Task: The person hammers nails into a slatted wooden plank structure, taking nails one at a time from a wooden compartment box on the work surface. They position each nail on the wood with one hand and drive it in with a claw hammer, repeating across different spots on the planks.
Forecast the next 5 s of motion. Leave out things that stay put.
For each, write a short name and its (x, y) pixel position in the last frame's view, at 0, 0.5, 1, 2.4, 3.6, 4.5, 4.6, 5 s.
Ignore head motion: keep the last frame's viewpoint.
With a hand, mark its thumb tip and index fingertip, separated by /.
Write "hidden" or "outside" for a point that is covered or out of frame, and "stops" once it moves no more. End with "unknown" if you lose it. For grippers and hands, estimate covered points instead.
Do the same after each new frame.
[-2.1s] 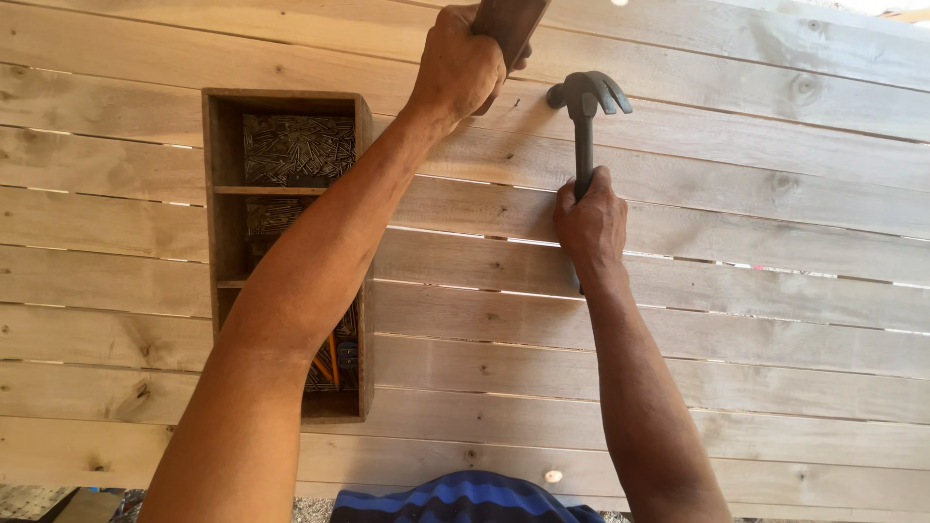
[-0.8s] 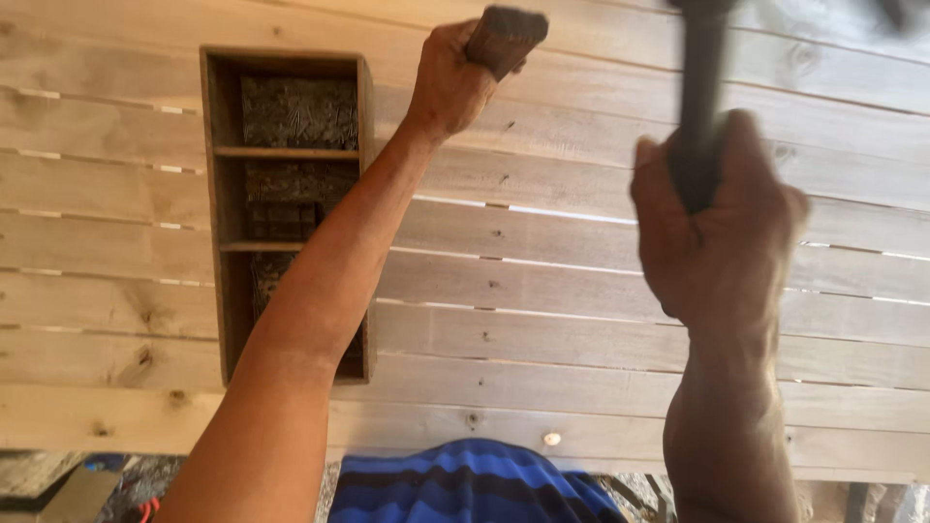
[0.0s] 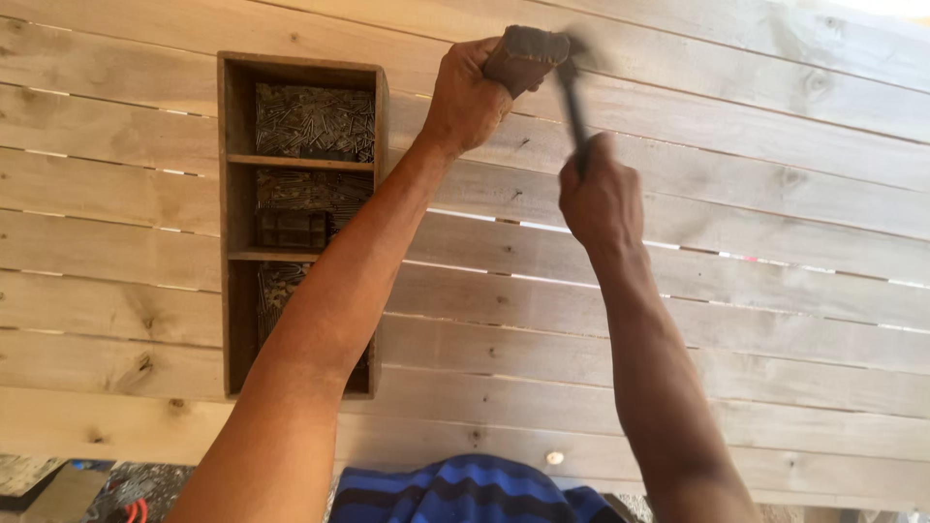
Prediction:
black claw hammer: (574, 105) (565, 117) (577, 114) (591, 162) (642, 176) (618, 235) (685, 271) (631, 223)
reddish-brown wooden block: (522, 61) (521, 61) (520, 58) (522, 56) (526, 107) (536, 93) (535, 95) (536, 108)
left hand: (504, 96)/(540, 62) (511, 95)/(544, 56) (512, 82)/(543, 67) (516, 74)/(541, 69) (511, 140)/(546, 116) (516, 123)/(547, 87) (516, 123)/(549, 90) (523, 118)/(547, 107)
right hand: (574, 155)/(588, 159) (564, 157)/(582, 162) (572, 166)/(588, 173) (573, 208)/(590, 225) (618, 221)/(647, 245) (593, 292)/(612, 315) (610, 293)/(621, 309) (598, 276)/(613, 296)

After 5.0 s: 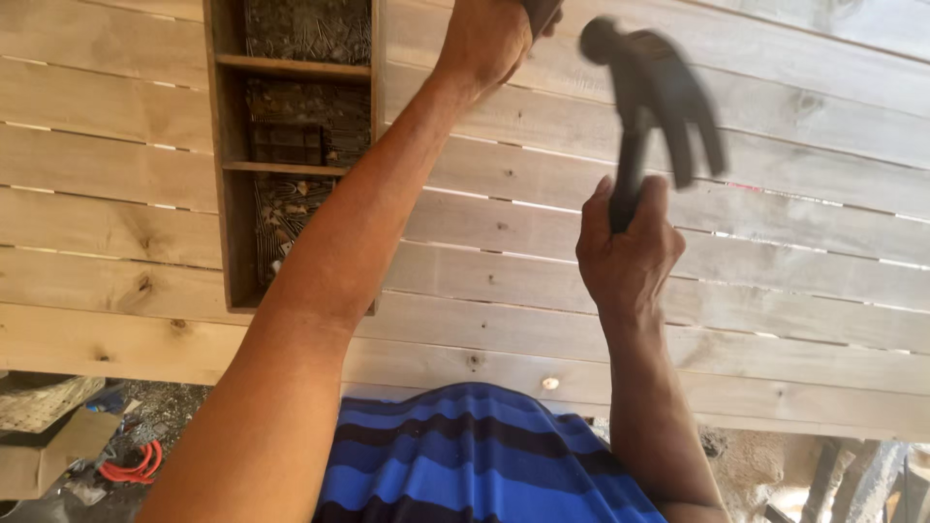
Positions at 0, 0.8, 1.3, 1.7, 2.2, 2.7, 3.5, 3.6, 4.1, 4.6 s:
black claw hammer: (635, 131) (595, 210) (583, 239) (671, 291) (690, 308) (739, 325) outside outside (852, 510) (757, 313)
reddish-brown wooden block: (541, 15) (499, 162) (441, 224) (571, 276) (574, 255) (699, 287) (803, 384) (813, 394) (796, 355) (705, 272)
wooden compartment box: (295, 128) (295, 128) (295, 128) (295, 128) (295, 128) (641, 169) (869, 359) (884, 369) (872, 311) (701, 202)
left hand: (526, 26)/(553, 13) (498, 190)/(476, 153) (474, 232)/(442, 221) (596, 284)/(567, 266) (614, 272)/(587, 242) (738, 300)/(727, 258) (793, 404)/(789, 380) (800, 414)/(795, 393) (800, 378)/(800, 358) (729, 279)/(713, 262)
right hand: (599, 188)/(613, 209) (582, 247)/(610, 260) (580, 279)/(602, 280) (656, 321)/(679, 326) (671, 340)/(691, 345) (712, 353)/(730, 356) outside outside (818, 514)/(811, 521) (739, 338)/(754, 342)

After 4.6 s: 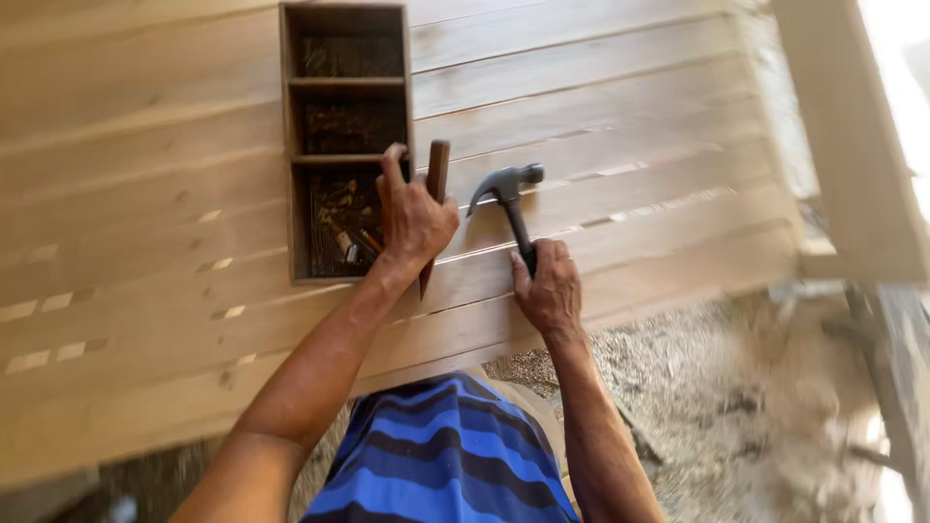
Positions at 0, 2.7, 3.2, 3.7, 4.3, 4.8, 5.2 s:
black claw hammer: (516, 221) (444, 197) (441, 198) (449, 201) (505, 323) (503, 339) (529, 346)
reddish-brown wooden block: (434, 203) hidden hidden (241, 242) stops
wooden compartment box: (349, 138) (286, 296) stops
right hand: (514, 253)/(533, 251) (455, 232)/(471, 219) (454, 235)/(470, 221) (463, 233)/(479, 220) (507, 353)/(531, 361) (508, 371)/(529, 375) (527, 377)/(548, 385)

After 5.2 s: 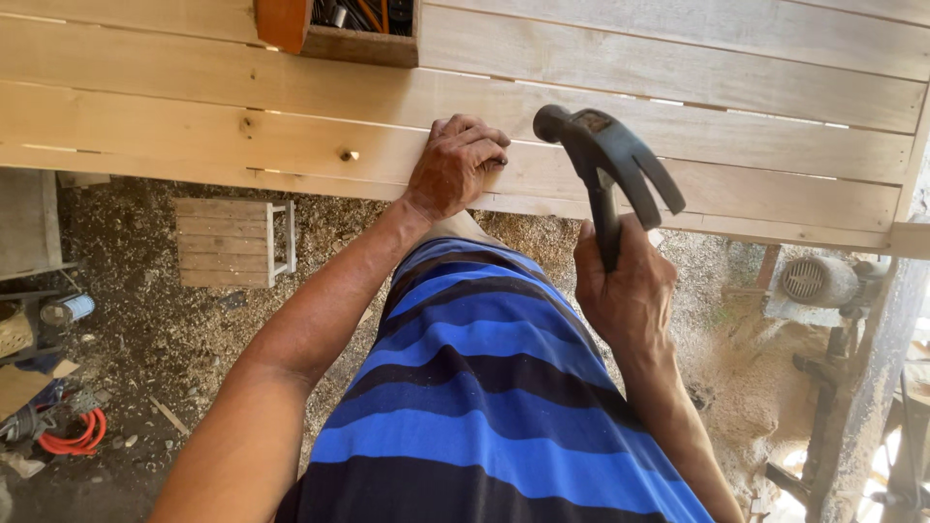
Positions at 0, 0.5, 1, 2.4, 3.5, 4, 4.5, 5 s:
black claw hammer: (600, 196) (568, 145) outside outside (582, 71) (563, 117) (555, 143) (550, 146)
small metal nail: hidden hidden hidden hidden (519, 29) (510, 90) hidden hidden
left hand: (500, 168)/(501, 164) (494, 112)/(505, 91) outside outside (512, 46)/(514, 41) (506, 106)/(508, 100) stops
right hand: (585, 229)/(603, 248) (563, 182)/(585, 195) (515, 21)/(539, 34) (517, 9)/(539, 28) (571, 105)/(589, 131) (561, 151)/(581, 169) (557, 173)/(576, 189) (551, 175)/(570, 190)

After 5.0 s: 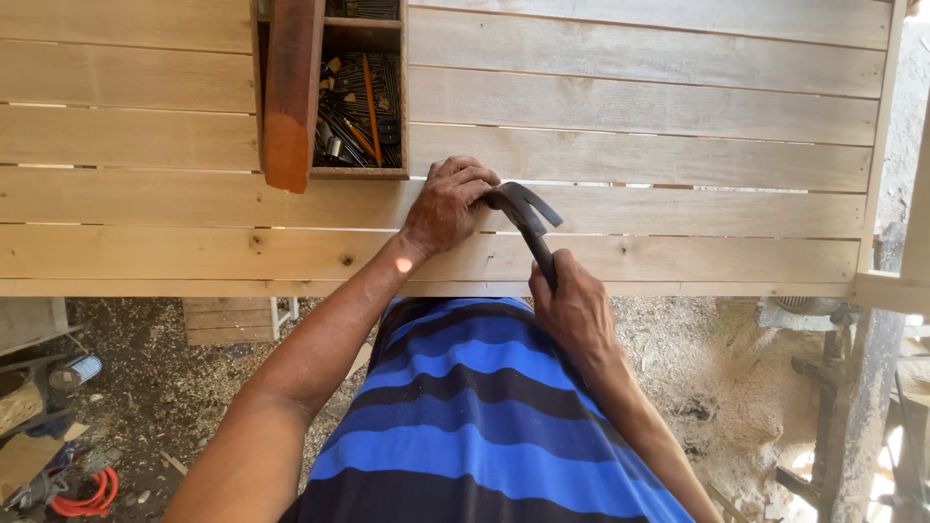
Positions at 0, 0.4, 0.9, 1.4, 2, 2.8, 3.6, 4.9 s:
black claw hammer: (532, 237) (548, 185) (484, 50) (488, 52) (484, 43) (555, 108) (554, 151) (530, 186)
left hand: (490, 202)/(495, 195) (476, 159)/(494, 143) outside outside outside (494, 88)/(495, 88) (492, 142)/(491, 138) (485, 144)/(490, 139)
right hand: (534, 263)/(553, 274) (546, 220)/(564, 233) (488, 86)/(508, 102) (487, 86)/(507, 99) (485, 83)/(505, 100) (550, 137)/(566, 148) (548, 186)/(566, 205) (531, 214)/(551, 227)

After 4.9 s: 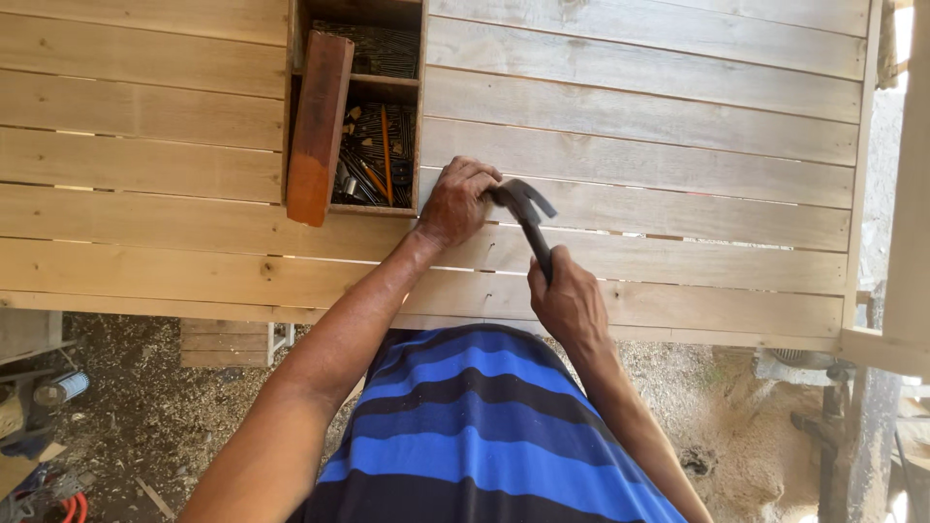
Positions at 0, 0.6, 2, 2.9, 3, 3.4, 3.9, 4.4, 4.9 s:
black claw hammer: (532, 232) (528, 127) (517, 105) (557, 158) (557, 158) (563, 160) (545, 169) (532, 173) (525, 105)
left hand: (491, 191)/(496, 187) outside outside (498, 144)/(496, 140) (498, 145)/(498, 140) (497, 151)/(498, 144) (497, 152)/(498, 145) (487, 149)/(495, 137) outside
right hand: (532, 258)/(550, 272) (523, 157)/(542, 175) (511, 130)/(529, 145) (547, 183)/(556, 197) (546, 182)/(555, 198) (553, 190)/(565, 208) (541, 201)/(557, 216) (530, 204)/(547, 215) (521, 128)/(538, 139)

